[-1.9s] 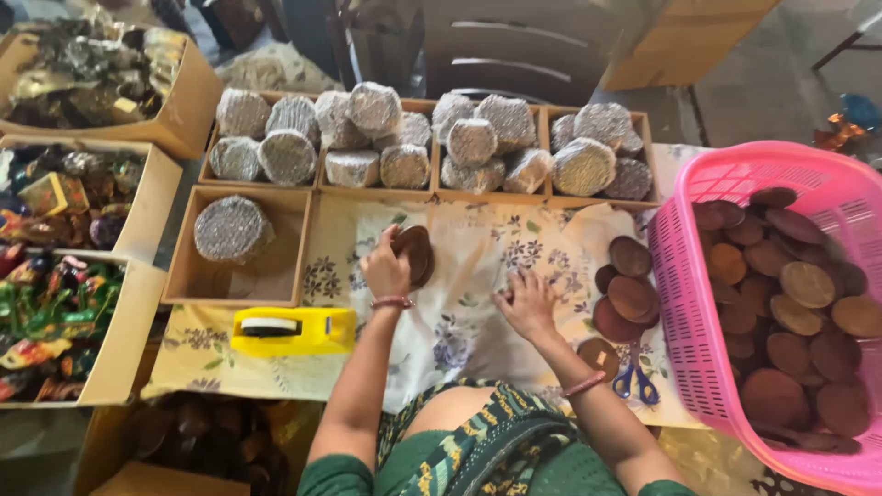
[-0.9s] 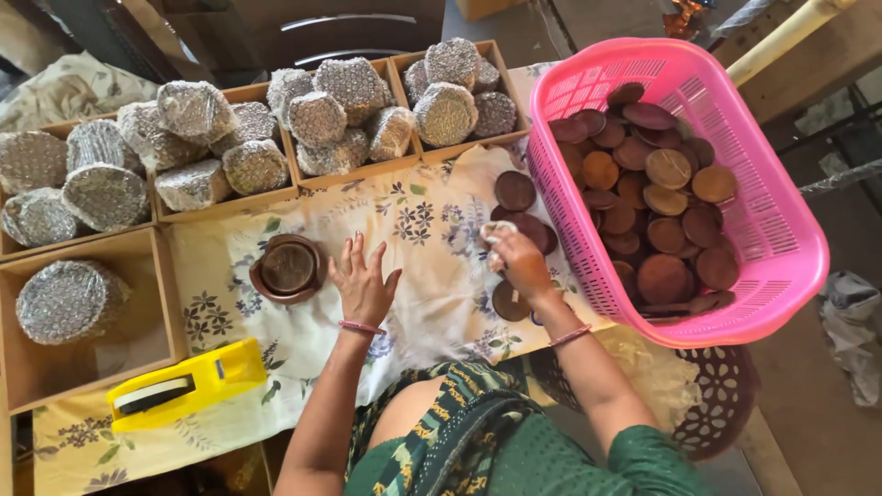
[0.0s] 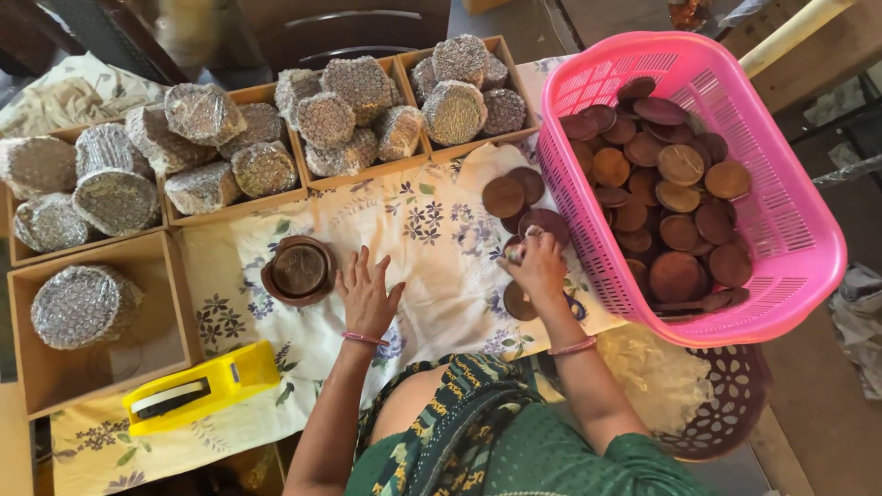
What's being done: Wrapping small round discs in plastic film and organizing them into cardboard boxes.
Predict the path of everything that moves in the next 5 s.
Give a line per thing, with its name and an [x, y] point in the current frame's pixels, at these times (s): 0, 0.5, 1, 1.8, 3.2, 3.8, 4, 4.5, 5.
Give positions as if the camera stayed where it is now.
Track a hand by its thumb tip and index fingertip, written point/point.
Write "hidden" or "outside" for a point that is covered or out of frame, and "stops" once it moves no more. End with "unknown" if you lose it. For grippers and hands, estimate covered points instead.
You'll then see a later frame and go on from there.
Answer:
patterned cloth rag: [524, 242] [516, 242] [538, 236] [452, 259] [356, 286] [374, 240] [373, 259] [383, 241] [367, 274]
dark red wooden disc: [514, 254] hidden hidden [427, 251] [378, 252] [372, 265] [380, 251] [377, 266] [389, 251]
reddish-brown wooden disc: [546, 226] [546, 226] [541, 218] [522, 224] stops
left hand: [402, 285]/[386, 258] [407, 299]/[393, 268] [405, 316]/[392, 284] [412, 261]/[420, 249] [343, 243]/[373, 226] [347, 253]/[372, 235] [347, 251]/[369, 238] [347, 249]/[382, 237] [350, 249]/[383, 245]
right hand: [501, 263]/[528, 232] [513, 275]/[512, 242] [518, 254]/[546, 218] [449, 263]/[445, 240] [354, 336]/[339, 277] [374, 282]/[359, 243] [372, 307]/[347, 273] [379, 281]/[365, 248] [383, 298]/[361, 287]

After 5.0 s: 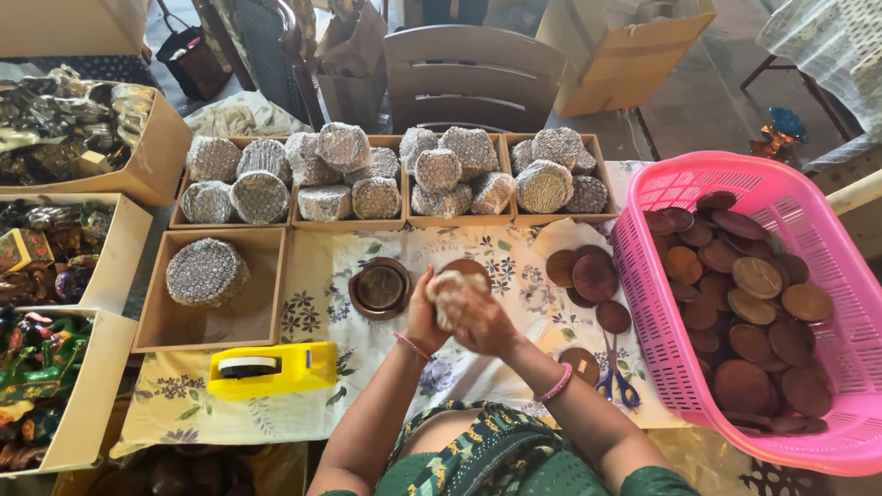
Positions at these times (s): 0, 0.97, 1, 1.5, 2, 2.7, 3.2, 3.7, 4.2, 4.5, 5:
patterned cloth rag: [446, 291] [449, 291] [452, 290] [468, 280] [454, 286] [469, 271] [461, 287] [462, 291] [431, 305] [462, 278] [456, 297]
dark red wooden disc: [464, 280] [445, 296] [443, 300] [453, 300] [465, 285] [448, 294] [466, 287] [444, 292] [449, 293] [451, 307] [443, 301]
left hand: [430, 271]/[459, 275] [429, 277]/[454, 269] [430, 278]/[456, 271] [429, 276]/[467, 273] [424, 277]/[457, 278] [414, 271]/[464, 267] [419, 277]/[457, 268] [435, 285]/[436, 275] [409, 280]/[452, 271] [431, 286]/[454, 280] [429, 286]/[446, 266]
right hand: [455, 315]/[439, 300] [461, 312]/[445, 295] [466, 303]/[449, 288] [473, 283]/[469, 265] [450, 309]/[438, 292] [450, 305]/[465, 264] [436, 324]/[437, 288] [464, 299]/[461, 283] [425, 340]/[417, 312] [458, 281]/[460, 266] [465, 306]/[462, 289]

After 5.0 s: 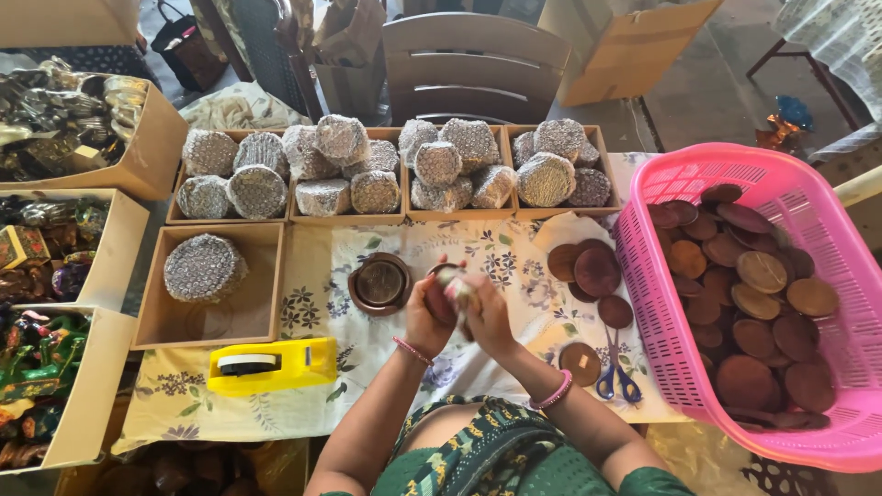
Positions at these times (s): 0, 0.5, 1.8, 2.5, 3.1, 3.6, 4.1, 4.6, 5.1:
patterned cloth rag: [456, 288] [465, 290] [477, 298] [593, 259] [519, 262] [453, 259] [461, 248] [447, 260] [442, 254]
dark red wooden disc: [444, 292] [444, 292] [383, 280] stops
reddish-brown wooden disc: [597, 270] [597, 270] [597, 270] [601, 253] [475, 284] [447, 286] [456, 288] [447, 290] [443, 291]
left hand: [429, 276]/[446, 256] [420, 272]/[452, 262] [395, 283]/[362, 253] [398, 286]/[362, 253] [440, 271]/[451, 264] [422, 256]/[461, 249] [434, 262]/[464, 255] [421, 259]/[455, 250] [425, 259]/[449, 247]
right hand: [466, 297]/[463, 279] [465, 286]/[462, 266] [482, 306]/[476, 290] [573, 276]/[597, 254] [500, 271]/[503, 254] [439, 304]/[439, 263] [456, 262]/[466, 231] [444, 292]/[439, 259] [436, 298]/[439, 255]

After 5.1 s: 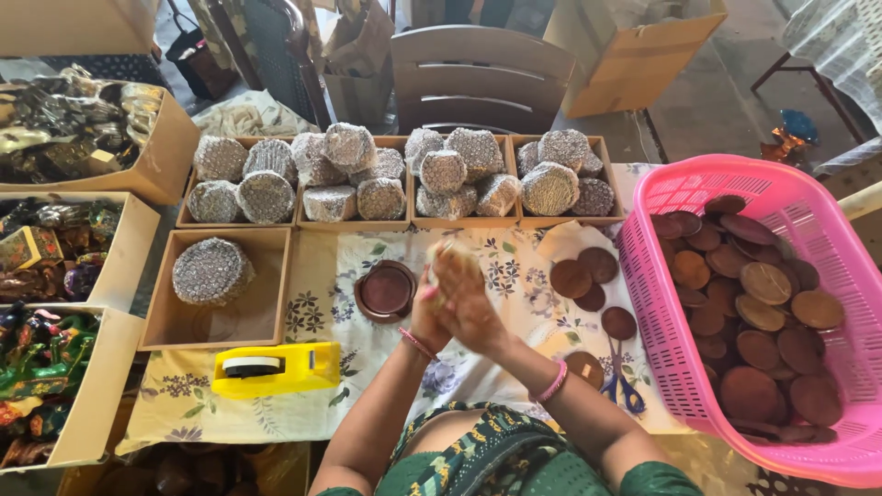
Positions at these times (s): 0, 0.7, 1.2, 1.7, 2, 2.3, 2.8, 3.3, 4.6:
patterned cloth rag: [444, 262] [440, 279] [443, 302] [461, 255] [463, 278] [438, 300] [462, 323] [581, 265] [598, 282]
reddish-brown wooden disc: [443, 297] [436, 298] [440, 286] [457, 305] [443, 290] [442, 285] [447, 277] [388, 280] [387, 290]
left hand: [427, 267]/[451, 255] [416, 270]/[452, 259] [404, 267]/[444, 254] [441, 272]/[470, 266] [442, 275]/[437, 265] [412, 266]/[436, 253] [452, 281]/[446, 265] [417, 303]/[396, 271] [415, 304]/[392, 269]
right hand: [437, 305]/[440, 263] [442, 310]/[435, 286] [444, 332]/[439, 315] [456, 274]/[459, 247] [458, 285]/[459, 285] [442, 328]/[438, 301] [457, 309]/[452, 299] [590, 272]/[589, 257] [582, 306]/[609, 287]

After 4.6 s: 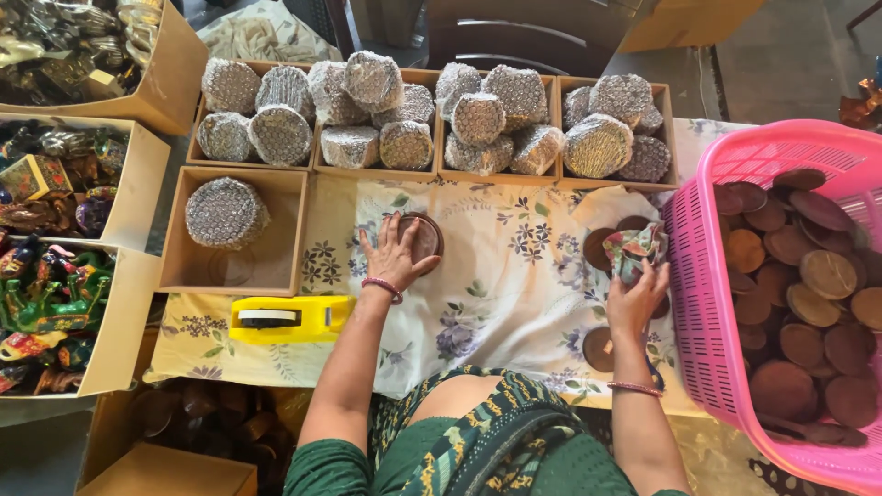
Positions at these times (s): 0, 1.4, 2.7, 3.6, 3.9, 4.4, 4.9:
patterned cloth rag: [635, 252] [661, 284] stops
clear plastic film sheet: hidden hidden [679, 476] [634, 417] [549, 368] [462, 322] [444, 280]
left hand: [436, 260]/[414, 221] [438, 246]/[426, 211] [637, 410]/[652, 398] [639, 407]/[645, 384] [518, 343]/[521, 331] [442, 298]/[447, 286] [417, 272]/[413, 268]
right hand: [614, 276]/[646, 258] [565, 329]/[590, 309] [649, 458]/[650, 476] [641, 436]/[637, 403] [600, 391]/[592, 373] [497, 372]/[505, 317] [581, 351]/[586, 339]

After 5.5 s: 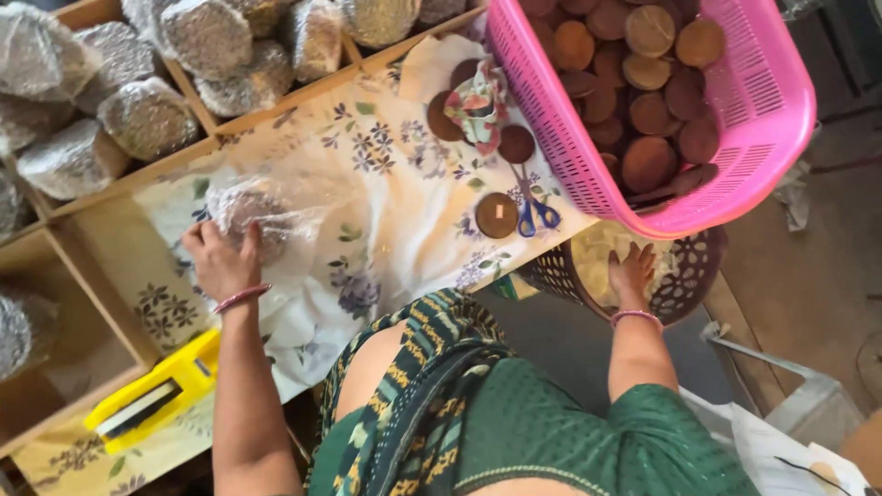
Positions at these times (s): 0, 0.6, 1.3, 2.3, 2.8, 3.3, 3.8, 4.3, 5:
round wooden coaster holder: [254, 225] [254, 225] [329, 216] [318, 218] stops
reddish-brown wooden disc: [252, 222] [252, 222] [327, 213] [316, 215] stops
clear plastic film sheet: [265, 225] [312, 257] [315, 218] [323, 218] [324, 207] [325, 215] [329, 209] [312, 202] [329, 196]
left hand: [257, 225]/[218, 226] [336, 257]/[340, 246] [310, 216]/[288, 205] [258, 233]/[231, 209] [291, 235]/[222, 216] [265, 243]/[248, 245] [271, 252]/[243, 244] [294, 247]/[264, 238] [294, 264]/[255, 246]
right hand: [616, 247]/[643, 238] [373, 269]/[381, 216] [329, 218]/[327, 200] [408, 196]/[392, 147] [396, 182]/[403, 151] [399, 199]/[396, 194] [402, 184]/[402, 183] [391, 197]/[391, 198] [405, 184]/[408, 189]

